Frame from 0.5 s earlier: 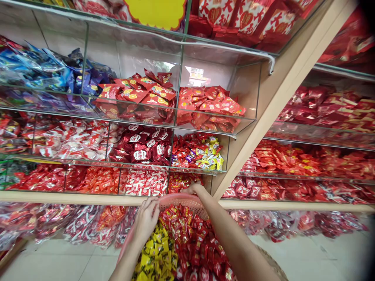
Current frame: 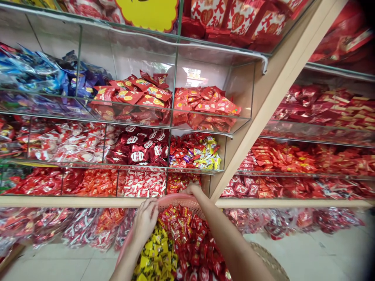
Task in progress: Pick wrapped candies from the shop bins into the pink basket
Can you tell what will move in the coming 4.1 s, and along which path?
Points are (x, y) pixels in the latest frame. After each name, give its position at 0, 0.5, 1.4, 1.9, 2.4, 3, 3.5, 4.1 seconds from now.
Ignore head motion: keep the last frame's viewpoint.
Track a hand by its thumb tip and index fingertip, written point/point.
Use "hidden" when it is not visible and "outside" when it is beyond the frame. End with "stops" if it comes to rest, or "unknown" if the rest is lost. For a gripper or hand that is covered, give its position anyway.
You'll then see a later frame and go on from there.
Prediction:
handful of red and gold wrapped candies: hidden hidden (193, 207) (186, 221) (181, 223) hidden hidden hidden

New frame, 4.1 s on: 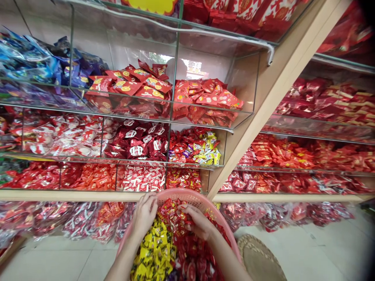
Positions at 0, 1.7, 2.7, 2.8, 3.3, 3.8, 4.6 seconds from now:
right hand: (182, 212)/(180, 209) (190, 203)/(189, 204) (193, 209)/(191, 203) (193, 208)/(191, 202) (198, 207)/(196, 202) (197, 201)/(196, 203) (193, 203)/(190, 204)

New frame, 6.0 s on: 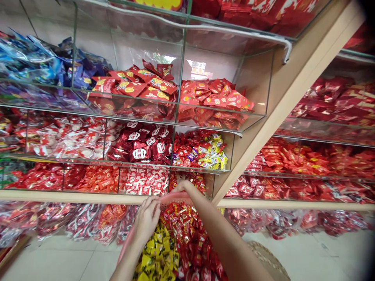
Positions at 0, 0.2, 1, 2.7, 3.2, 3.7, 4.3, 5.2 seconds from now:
handful of red and gold wrapped candies: hidden hidden (181, 180) (195, 215) (199, 207) hidden hidden hidden

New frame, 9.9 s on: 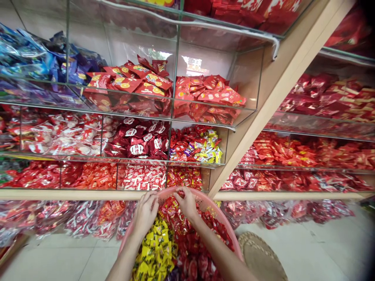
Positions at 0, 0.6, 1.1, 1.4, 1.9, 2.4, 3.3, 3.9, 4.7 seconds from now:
pink plastic basket: (180, 242) (181, 245) (181, 246) (181, 245) (181, 245) (181, 244) (179, 234) stops
right hand: (175, 193)/(176, 192) (190, 208)/(192, 207) (180, 236)/(175, 232) (176, 232)/(174, 229) (190, 229)/(185, 212) (171, 219)/(165, 206) unknown

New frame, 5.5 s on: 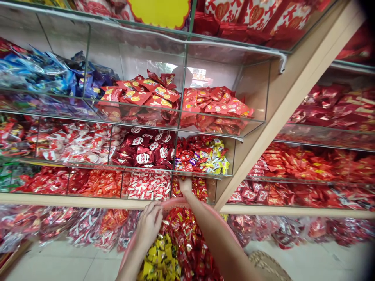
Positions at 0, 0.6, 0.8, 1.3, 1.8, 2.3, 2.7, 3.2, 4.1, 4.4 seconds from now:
pink plastic basket: (183, 250) (183, 250) (185, 254) (185, 258) stops
handful of red and gold wrapped candies: (184, 179) (192, 186) (192, 199) (182, 210) (187, 216) hidden hidden hidden hidden hidden
right hand: (180, 177)/(182, 175) (192, 178)/(194, 179) (193, 193)/(194, 191) (173, 210)/(178, 201) (182, 211)/(187, 204) (187, 218)/(183, 209) (180, 220)/(181, 215) (171, 211)/(172, 206) (184, 219)/(186, 218) (178, 219)/(179, 213)

